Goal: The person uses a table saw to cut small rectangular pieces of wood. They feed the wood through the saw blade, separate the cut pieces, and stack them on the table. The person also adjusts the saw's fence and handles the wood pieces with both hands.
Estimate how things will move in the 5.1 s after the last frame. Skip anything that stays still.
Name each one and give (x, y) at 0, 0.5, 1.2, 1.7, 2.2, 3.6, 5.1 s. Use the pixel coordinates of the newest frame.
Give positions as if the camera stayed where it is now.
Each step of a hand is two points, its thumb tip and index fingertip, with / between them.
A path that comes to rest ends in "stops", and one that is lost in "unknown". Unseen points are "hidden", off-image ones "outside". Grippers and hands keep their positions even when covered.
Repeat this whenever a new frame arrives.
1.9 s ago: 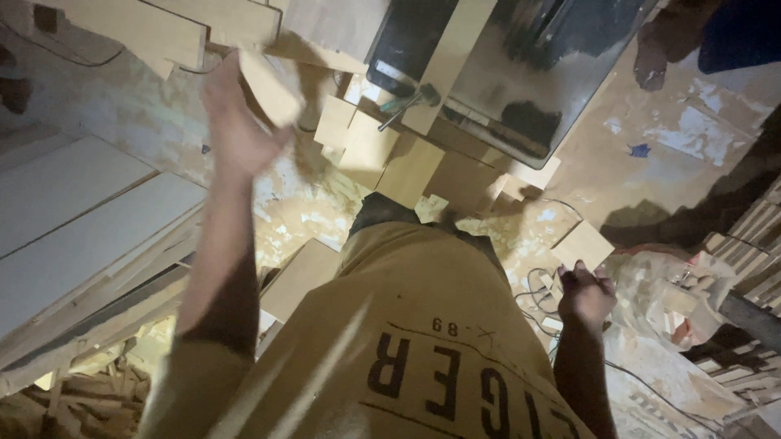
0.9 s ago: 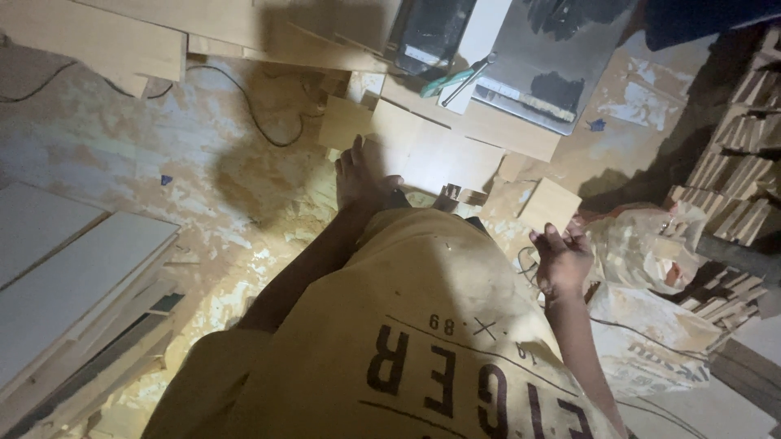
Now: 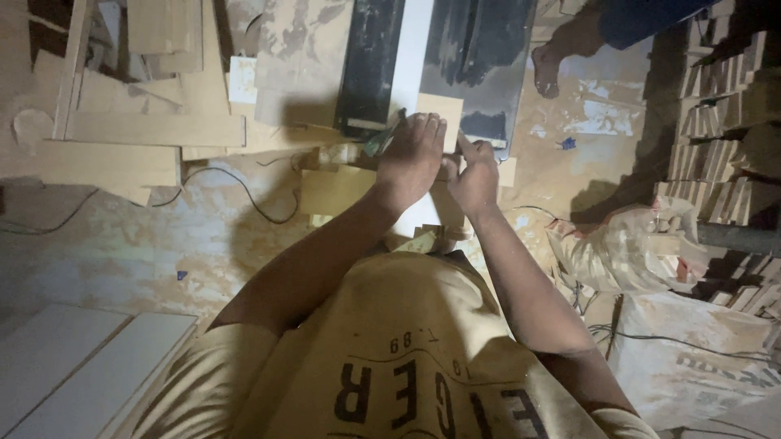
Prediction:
square wood block: (438, 119) (438, 109) (446, 87) (454, 75) (459, 70) (456, 51) (456, 33)
left hand: (439, 160)/(441, 129) (420, 136)/(425, 115) (440, 108)/(437, 83) (438, 106)/(446, 75) (445, 103)/(451, 69) (444, 74)/(451, 47) (443, 53)/(450, 24)
right hand: (446, 159)/(459, 134) (484, 163)/(496, 141) (521, 173)/(535, 158) (531, 177)/(543, 166) (528, 194)/(537, 185) (513, 226)/(522, 222) (521, 238)/(531, 236)

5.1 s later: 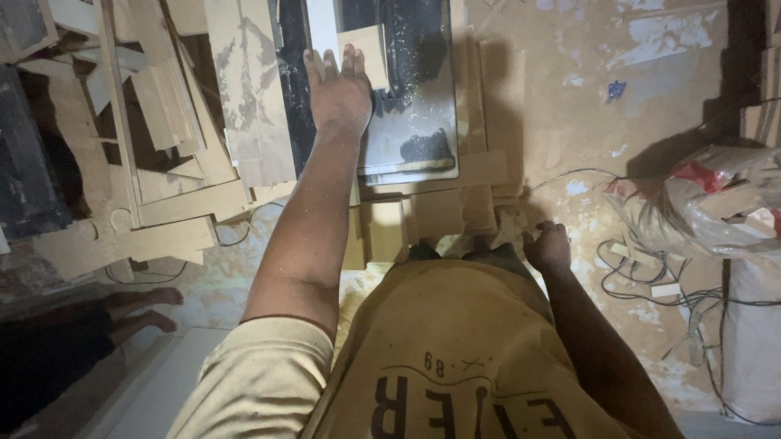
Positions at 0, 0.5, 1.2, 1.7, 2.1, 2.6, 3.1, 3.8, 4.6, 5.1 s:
square wood block: (364, 59) (362, 52) (360, 41) (359, 27) (358, 17) (358, 7) outside outside outside outside
left hand: (354, 85)/(358, 50) (348, 82)/(356, 46) (354, 67)/(354, 33) (354, 53)/(354, 19) (348, 46)/(352, 8) (350, 32)/outside (347, 21)/outside outside outside outside
right hand: (524, 232)/(540, 226) (525, 236)/(540, 231) (525, 241)/(541, 236) (523, 247)/(540, 244) (524, 249)/(541, 250) (523, 252)/(539, 250) (524, 254)/(539, 248) (525, 260)/(541, 254) (530, 270)/(546, 268) (539, 274)/(556, 269)

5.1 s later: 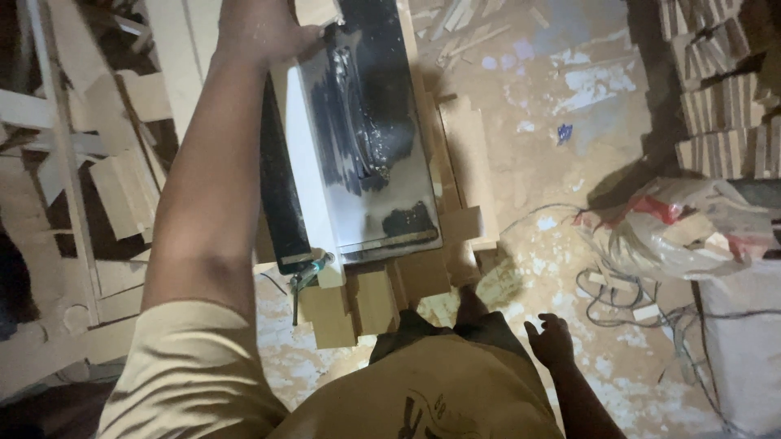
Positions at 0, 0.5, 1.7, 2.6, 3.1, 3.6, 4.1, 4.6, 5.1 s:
square wood block: (315, 11) (349, 151) (538, 277) (341, 322) (370, 301) (383, 297) (417, 289) stops
long wood plank: (122, 342) (122, 342) (122, 342) (122, 342) (122, 342) (122, 342) (122, 342) (120, 344) (99, 356)
left hand: (319, 33)/(292, 11) (379, 293)/(249, 244) (577, 426)/(564, 353) (322, 368)/(291, 352) (330, 352)/(289, 325) (324, 336)/(316, 327) (227, 348)/(227, 350) (166, 332)/(182, 328) (134, 336)/(156, 338)
right hand: (525, 322)/(541, 314) (531, 273)/(547, 263) (669, 413)/(661, 374) (404, 341)/(407, 329) (329, 370)/(336, 350) (337, 379)/(338, 330) (343, 365)/(354, 328) (363, 364)/(396, 345) (364, 374)/(398, 360)

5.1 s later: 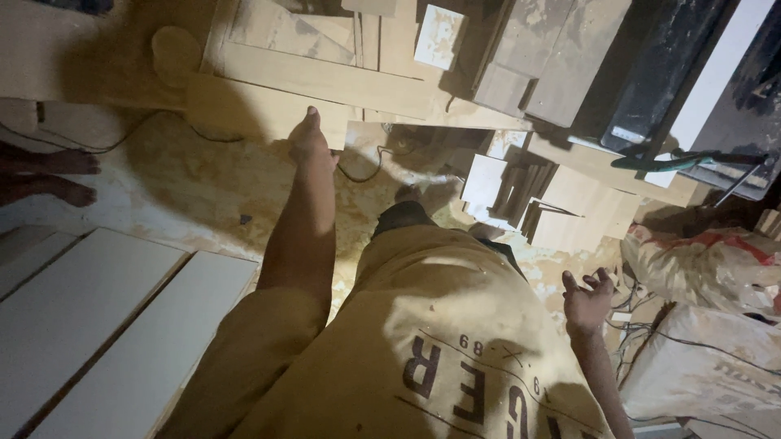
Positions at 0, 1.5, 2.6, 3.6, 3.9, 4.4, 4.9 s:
long wood plank: (269, 112) (768, 299) outside outside outside (772, 192) outside
left hand: (311, 113)/(310, 130) (601, 290)/(597, 287) outside (745, 273)/(756, 271) (745, 247)/(764, 242) (684, 188)/(704, 162) (699, 185)/(719, 146)
right hand: (566, 273)/(603, 274) (700, 324)/(764, 283) outside outside outside (779, 217)/(763, 217) outside

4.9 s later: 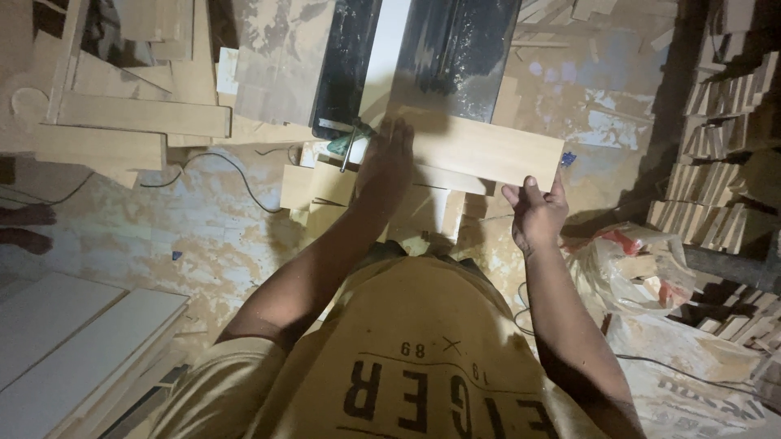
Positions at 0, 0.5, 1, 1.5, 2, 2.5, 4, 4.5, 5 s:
long wood plank: (473, 148) (476, 132) (479, 122) (482, 108) (486, 97) (487, 82) (527, 43) (595, 113) (598, 174)
small rectangular wood block: hidden hidden hidden hidden hidden hidden (428, 26) (434, 8) outside
left hand: (407, 164)/(408, 126) (408, 143)/(404, 110) (406, 130)/(408, 95) (396, 128)/(411, 83) (407, 109)/(414, 68) (412, 96)/(418, 53) (411, 47)/(428, 13) (432, 27)/outside outside
right hand: (532, 176)/(555, 159) (527, 161)/(561, 149) (530, 148)/(564, 141) (530, 134)/(555, 123) (530, 125)/(557, 110) (538, 105)/(557, 114) (558, 66)/(592, 84) (613, 142)/(629, 140) (615, 202)/(644, 198)

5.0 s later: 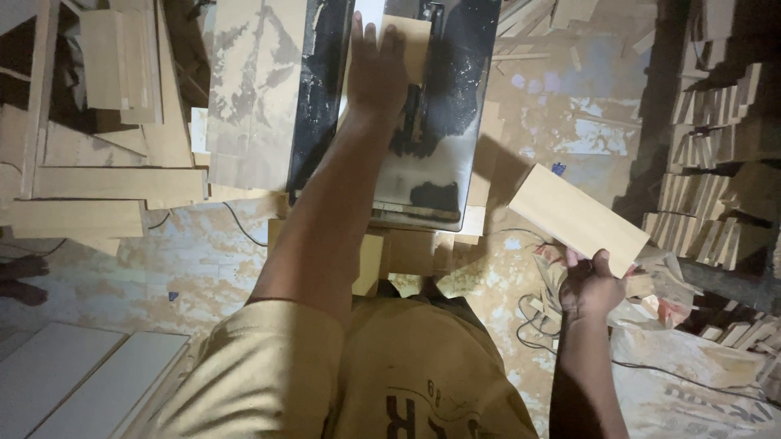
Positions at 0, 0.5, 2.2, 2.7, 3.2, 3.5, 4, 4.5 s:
long wood plank: (578, 219) (586, 240) (583, 269) (586, 281) (637, 217) (599, 2) hidden hidden
small rectangular wood block: (405, 49) (407, 31) hidden hidden outside (123, 170) (140, 271) (189, 284)
left hand: (386, 56)/(400, 32) (400, 47)/(403, 12) unknown
right hand: (597, 250)/(626, 243) (602, 271)/(623, 264) (602, 302)/(618, 296) (606, 312)/(625, 306) (658, 262)/(679, 231) (669, 36)/(644, 16) outside unknown

